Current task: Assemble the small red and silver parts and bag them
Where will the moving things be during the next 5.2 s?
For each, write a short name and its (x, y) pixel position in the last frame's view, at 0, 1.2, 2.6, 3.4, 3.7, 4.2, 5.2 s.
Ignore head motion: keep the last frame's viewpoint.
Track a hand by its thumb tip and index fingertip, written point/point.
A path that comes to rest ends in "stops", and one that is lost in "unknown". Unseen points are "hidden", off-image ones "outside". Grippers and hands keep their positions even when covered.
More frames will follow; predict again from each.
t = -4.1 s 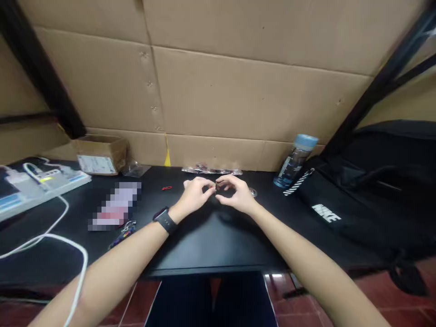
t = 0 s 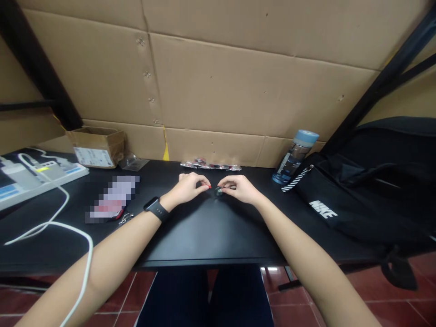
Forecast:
round silver metal disc: (219, 191) (215, 183) (215, 180) (215, 182) (214, 183) (212, 185) (215, 181)
left hand: (209, 186)/(210, 187) (214, 183)/(214, 185) (213, 182)/(213, 184) (216, 183)/(216, 185) (217, 183)/(216, 183) (214, 189)/(215, 187) (213, 190)/(215, 180)
right hand: (221, 191)/(218, 187) (214, 192)/(214, 175) (214, 187)/(217, 174) (213, 192)/(217, 175) (211, 193)/(216, 175) (211, 195)/(213, 176) (213, 192)/(218, 174)

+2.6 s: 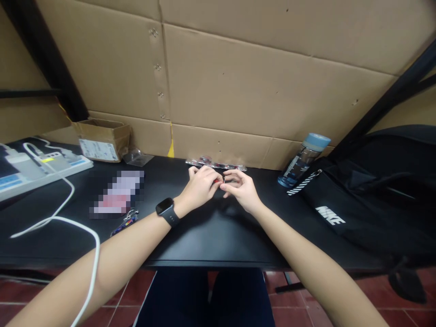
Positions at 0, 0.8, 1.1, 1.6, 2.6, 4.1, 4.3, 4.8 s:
left hand: (220, 182)/(220, 184) (223, 183)/(223, 185) (225, 183)/(223, 183) (222, 189)/(222, 187) (220, 190)/(222, 180) (223, 191)/(228, 182) (224, 190)/(229, 182) (219, 192)/(225, 180)
right hand: (222, 187)/(224, 174) (221, 193)/(225, 175) (219, 194)/(224, 175) (218, 195)/(221, 176) (221, 192)/(226, 174) (226, 186)/(224, 186) (227, 187)/(224, 187) (229, 187)/(229, 190)

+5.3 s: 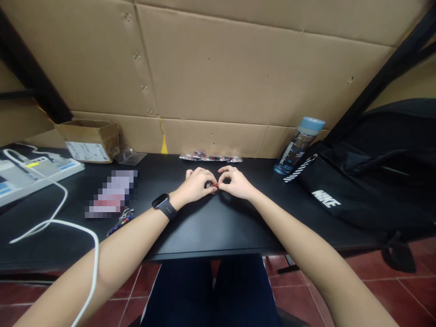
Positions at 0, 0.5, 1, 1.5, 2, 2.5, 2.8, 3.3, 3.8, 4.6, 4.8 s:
round silver metal disc: hidden (232, 175) (230, 176) (221, 180) (218, 179) stops
round silver metal disc: (213, 188) (214, 191) (211, 188) (212, 176) (214, 177) (216, 180) stops
small red loop: hidden (235, 174) (232, 174) (224, 178) (221, 179) (220, 180) (222, 182) (220, 182) hidden hidden hidden
small red loop: (216, 184) (212, 186) (208, 185) (208, 175) (210, 179) (212, 180) (213, 181) (214, 181) (210, 182) stops
small clear plastic bag: (131, 157) (131, 157) (131, 157) (131, 157) (131, 157) (131, 157) (131, 157) (131, 157) (128, 157) (146, 158) (148, 160)
left hand: (217, 189)/(216, 188) (215, 185)/(213, 187) (210, 183)/(207, 186) (209, 174)/(208, 176) (211, 176)/(211, 179) (213, 181)/(213, 181) (212, 180)/(212, 182) (214, 181)/(214, 183) (161, 165)/(149, 160) (176, 165)/(163, 163) (180, 170)/(168, 171)
right hand: (219, 186)/(218, 187) (237, 175)/(234, 170) (233, 173)/(233, 173) (224, 177)/(223, 179) (221, 178)/(222, 178) (221, 182)/(215, 176) (222, 191)/(214, 177) (217, 190)/(215, 178) stops

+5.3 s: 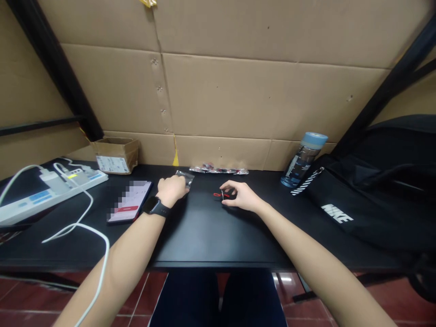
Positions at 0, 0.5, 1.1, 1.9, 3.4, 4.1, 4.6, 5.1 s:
round silver metal disc: (222, 194) (226, 193) (233, 200) (226, 203) hidden hidden hidden hidden
round silver metal disc: (221, 194) (225, 193) (232, 200) (225, 203) hidden hidden hidden hidden
small clear plastic bag: (184, 178) (213, 200) (225, 200) (224, 201) (221, 201) (219, 202) (220, 191) (220, 191)
left hand: (188, 189)/(183, 186) (206, 206)/(211, 199) (220, 206)/(223, 196) (219, 208)/(222, 196) (217, 206)/(222, 190) (213, 200)/(220, 189) (216, 191)/(213, 191) (215, 189)/(209, 197)
right hand: (224, 203)/(221, 191) (228, 201)/(224, 189) (234, 205)/(231, 203) (232, 206)/(227, 202) (217, 196)/(221, 192) (222, 202)/(221, 195) (224, 191)/(224, 192) (227, 190)/(230, 198)

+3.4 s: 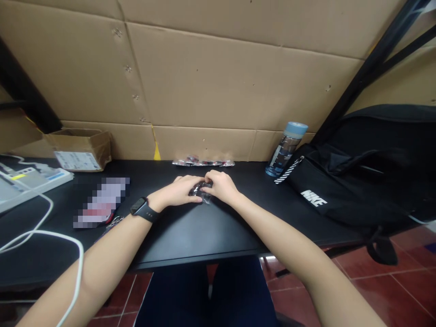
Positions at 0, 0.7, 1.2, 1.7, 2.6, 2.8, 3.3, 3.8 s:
small clear plastic bag: (204, 194) (202, 196) (204, 184) (205, 184) (202, 188) (200, 188) (201, 182) (211, 156)
left hand: (202, 200)/(207, 183) (198, 194)/(205, 182) (200, 185)/(198, 185) (199, 182)/(194, 191) (194, 185)/(200, 183) (193, 185)/(198, 180) stops
right hand: (203, 190)/(207, 185) (208, 195)/(206, 188) (209, 184)/(209, 185) (212, 183)/(216, 191) (203, 198)/(199, 185) (203, 192)/(202, 186) (212, 184)/(206, 182) (219, 157)/(211, 153)

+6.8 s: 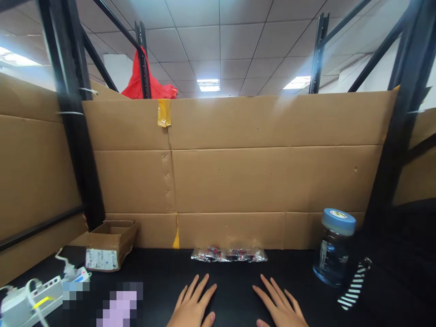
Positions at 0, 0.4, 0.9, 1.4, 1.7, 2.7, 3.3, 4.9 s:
left hand: (213, 315)/(215, 286) outside/(216, 295) (212, 319)/(219, 294) (213, 323)/(218, 297) (211, 325)/(217, 296) outside/(217, 296) outside/(217, 295) unknown
right hand: (256, 320)/(251, 287) (260, 323)/(253, 287) (261, 315)/(259, 285) stops

